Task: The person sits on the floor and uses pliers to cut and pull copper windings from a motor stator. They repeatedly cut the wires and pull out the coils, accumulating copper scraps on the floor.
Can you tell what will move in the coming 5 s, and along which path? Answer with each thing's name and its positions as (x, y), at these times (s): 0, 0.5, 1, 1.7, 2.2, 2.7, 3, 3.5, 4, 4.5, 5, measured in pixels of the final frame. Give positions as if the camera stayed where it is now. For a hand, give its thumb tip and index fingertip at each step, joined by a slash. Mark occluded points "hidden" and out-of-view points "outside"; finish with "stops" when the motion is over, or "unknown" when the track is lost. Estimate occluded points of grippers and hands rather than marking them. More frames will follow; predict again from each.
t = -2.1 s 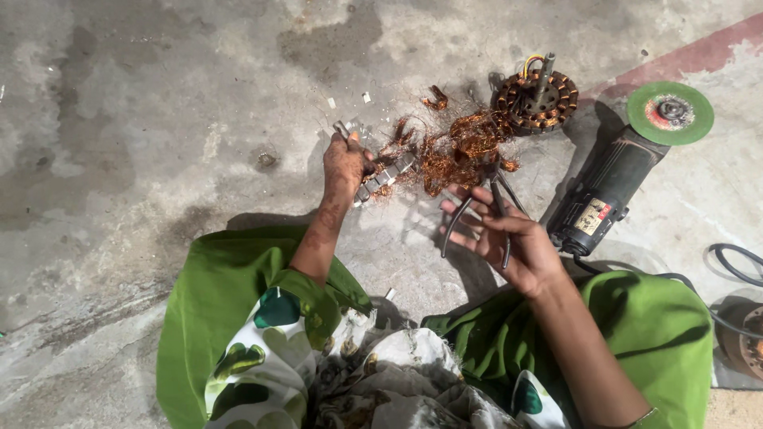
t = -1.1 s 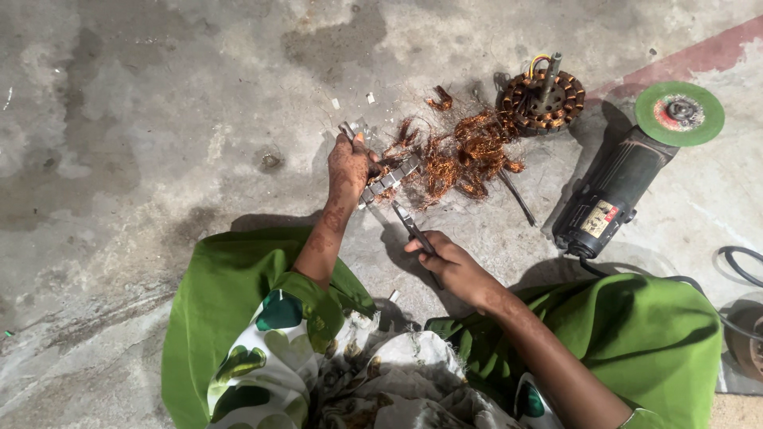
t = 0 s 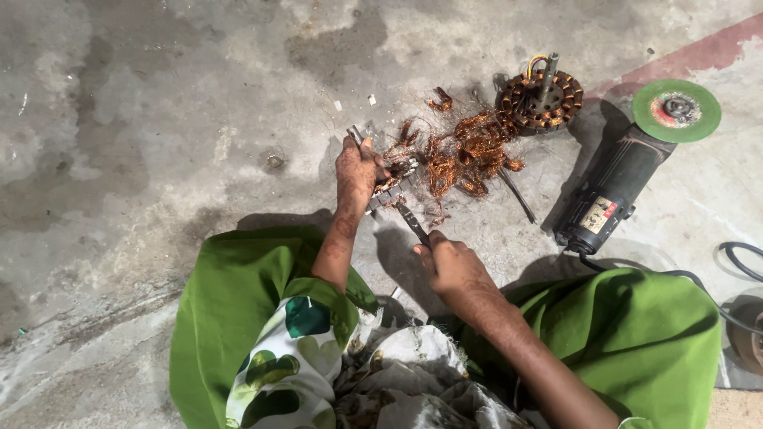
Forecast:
motor stator with steel shaft: (391, 181) (377, 172) (376, 168) (363, 166) (373, 156) (383, 155) (378, 155) (388, 157) (390, 154) (390, 159) (398, 169)
metal pliers: (416, 228) (404, 281) (494, 204) (524, 212) (486, 234) stops
left hand: (367, 142)/(369, 145) (356, 138)/(359, 137) (352, 128)/(354, 130) (329, 135)/(335, 140) (324, 130)/(329, 134) (333, 128)/(338, 131) (329, 127)/(336, 130) (344, 126)/(346, 127) (344, 126)/(347, 126) (343, 125)/(348, 127) (351, 137)/(359, 140)
right hand: (419, 247)/(430, 253) (430, 295)/(417, 313) (496, 212)/(478, 198) (528, 231)/(535, 206) (396, 188)/(392, 184) (411, 178)/(409, 179) (477, 137)/(469, 134) (400, 188)/(407, 187) (456, 180)/(449, 186) (409, 193)/(408, 198) (422, 187)/(412, 198)

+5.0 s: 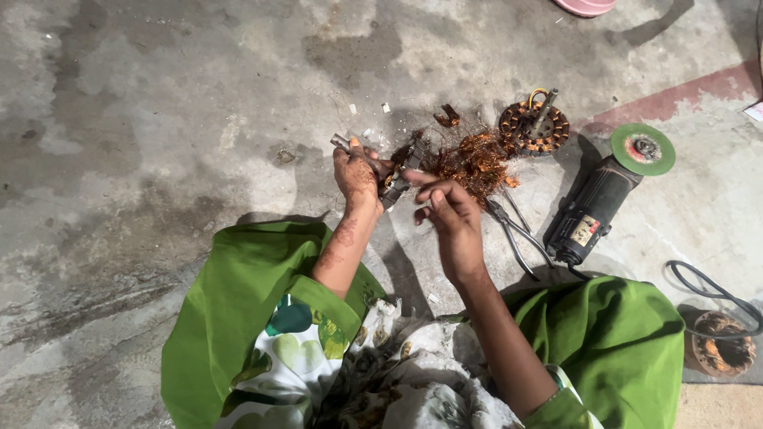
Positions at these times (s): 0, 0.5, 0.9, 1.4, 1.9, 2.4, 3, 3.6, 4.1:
motor stator with steel shaft: (395, 176) (376, 162) (395, 173) (393, 174) (398, 175) (394, 173) (407, 192) (411, 194) (414, 199)
left hand: (353, 142)/(359, 145) (325, 141)/(336, 142) (348, 141)/(360, 149) (351, 142)/(358, 147) (354, 144)/(364, 152) (350, 144)/(359, 147) (382, 157)/(389, 161) (389, 159)/(401, 162) (394, 162)/(407, 166)
right hand: (434, 194)/(424, 204) (459, 219)/(465, 200) (417, 184)/(419, 161) (478, 177)/(471, 168) (409, 192)/(416, 179) (492, 206)/(493, 202) (418, 174)/(416, 138) (436, 171)/(425, 142) (430, 177)/(426, 155)

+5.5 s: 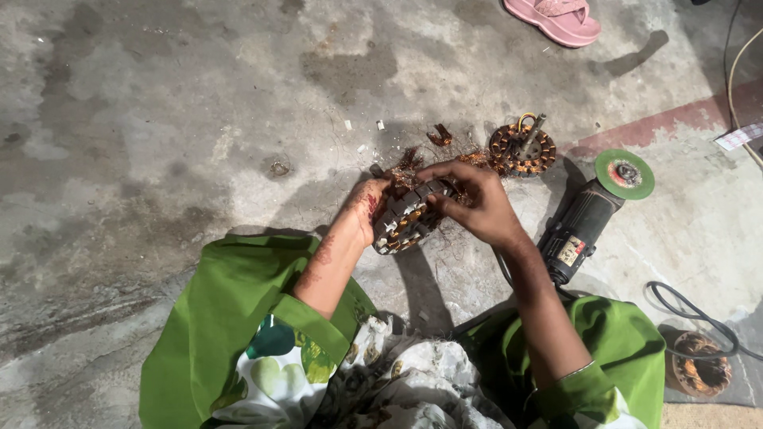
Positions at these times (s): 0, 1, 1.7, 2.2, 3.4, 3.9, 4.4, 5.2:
motor stator with steel shaft: (409, 217) (410, 208) (397, 198) (389, 195) (401, 199) (400, 199) (396, 200) (401, 203)
left hand: (387, 180)/(399, 185) (400, 168)/(404, 172) (409, 173)/(395, 138) (405, 169)/(390, 148) (420, 185)/(409, 149) (420, 185)/(411, 148) (419, 186)/(424, 157) (428, 200)/(430, 170)
right hand: (435, 202)/(422, 176) (437, 222)/(433, 214) (453, 211)/(454, 188) (415, 230)/(415, 225) (450, 204)/(443, 191) (435, 216)/(439, 203) (468, 191)/(469, 181) (458, 193)/(459, 190)

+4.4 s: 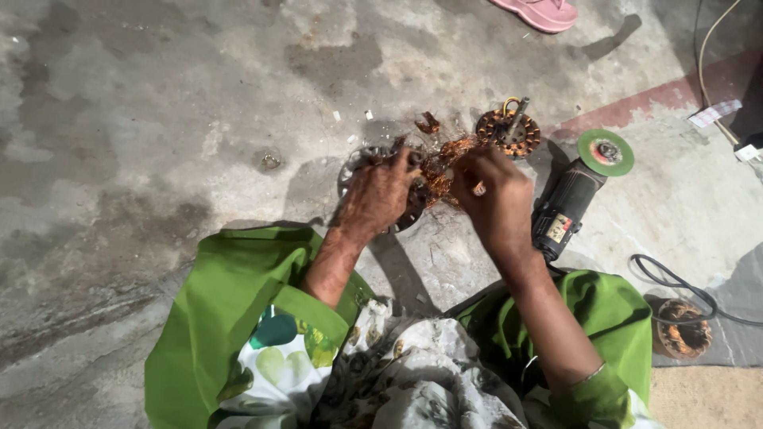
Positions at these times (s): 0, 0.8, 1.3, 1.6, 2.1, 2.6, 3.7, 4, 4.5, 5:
motor stator with steel shaft: (387, 188) (393, 190) (399, 192) (400, 194) (400, 192) (393, 192) (431, 184) (432, 194) (416, 184) (420, 179)
left hand: (409, 173)/(413, 144) (419, 186)/(420, 157) (417, 183)/(420, 164) (418, 179)/(418, 165) (416, 184)/(418, 165) (416, 180)/(416, 166) (439, 198)/(427, 158) (431, 206)/(404, 124) (371, 146)/(376, 159) (378, 141)/(390, 154)
right hand: (458, 174)/(458, 165) (448, 179)/(448, 175) (439, 187)/(436, 178) (441, 194)/(438, 182) (465, 163)/(465, 147) (445, 166)/(440, 161) (462, 182)/(457, 170) (474, 196)/(467, 189) (460, 204)/(460, 191) (445, 140)/(456, 131)

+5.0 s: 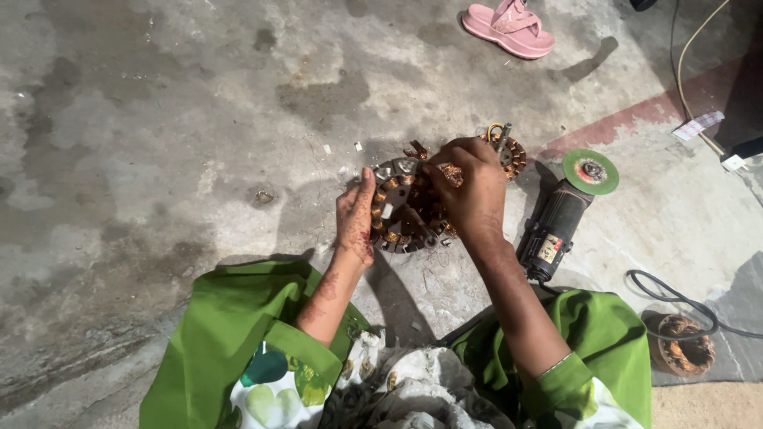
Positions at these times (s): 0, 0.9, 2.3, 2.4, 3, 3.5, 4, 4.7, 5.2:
left hand: (365, 173)/(380, 183) (384, 186)/(391, 192) (396, 183)/(396, 189) (395, 183)/(393, 186) (390, 179)/(392, 179) (394, 179)/(379, 179) (400, 184)/(397, 185) (385, 180)/(384, 182) (379, 178)/(382, 183)
right hand: (430, 170)/(439, 160) (423, 163)/(420, 180) (427, 193)/(433, 184) (425, 192)/(430, 183) (425, 194)/(430, 183) (419, 189)/(424, 180) (427, 193)/(432, 180) (450, 181)/(478, 144) (447, 170)/(469, 150)

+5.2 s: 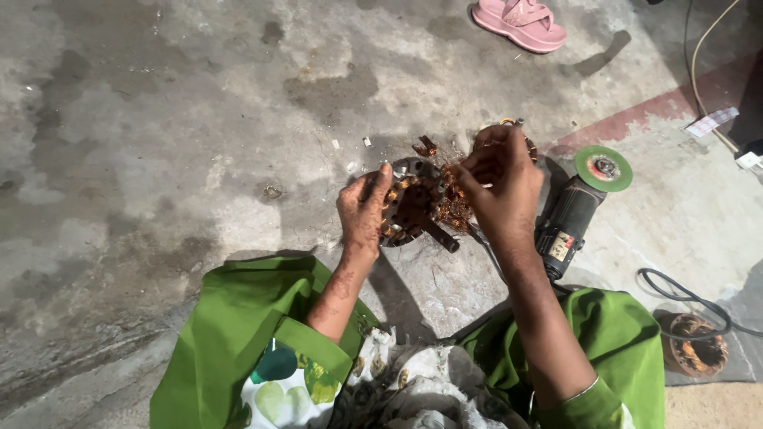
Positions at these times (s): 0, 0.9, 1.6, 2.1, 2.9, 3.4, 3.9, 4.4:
left hand: (387, 173)/(390, 178) (366, 162)/(374, 169) (380, 166)/(387, 177) (371, 168)/(379, 179) (376, 170)/(384, 183) (375, 166)/(381, 176) (360, 158)/(378, 167) (364, 160)/(381, 166)
right hand: (458, 165)/(480, 145) (434, 176)/(432, 165) (443, 180)/(442, 171) (478, 174)/(473, 169) (438, 185)/(441, 176) (480, 177)/(493, 160) (451, 183)/(440, 187) (461, 186)/(444, 204)

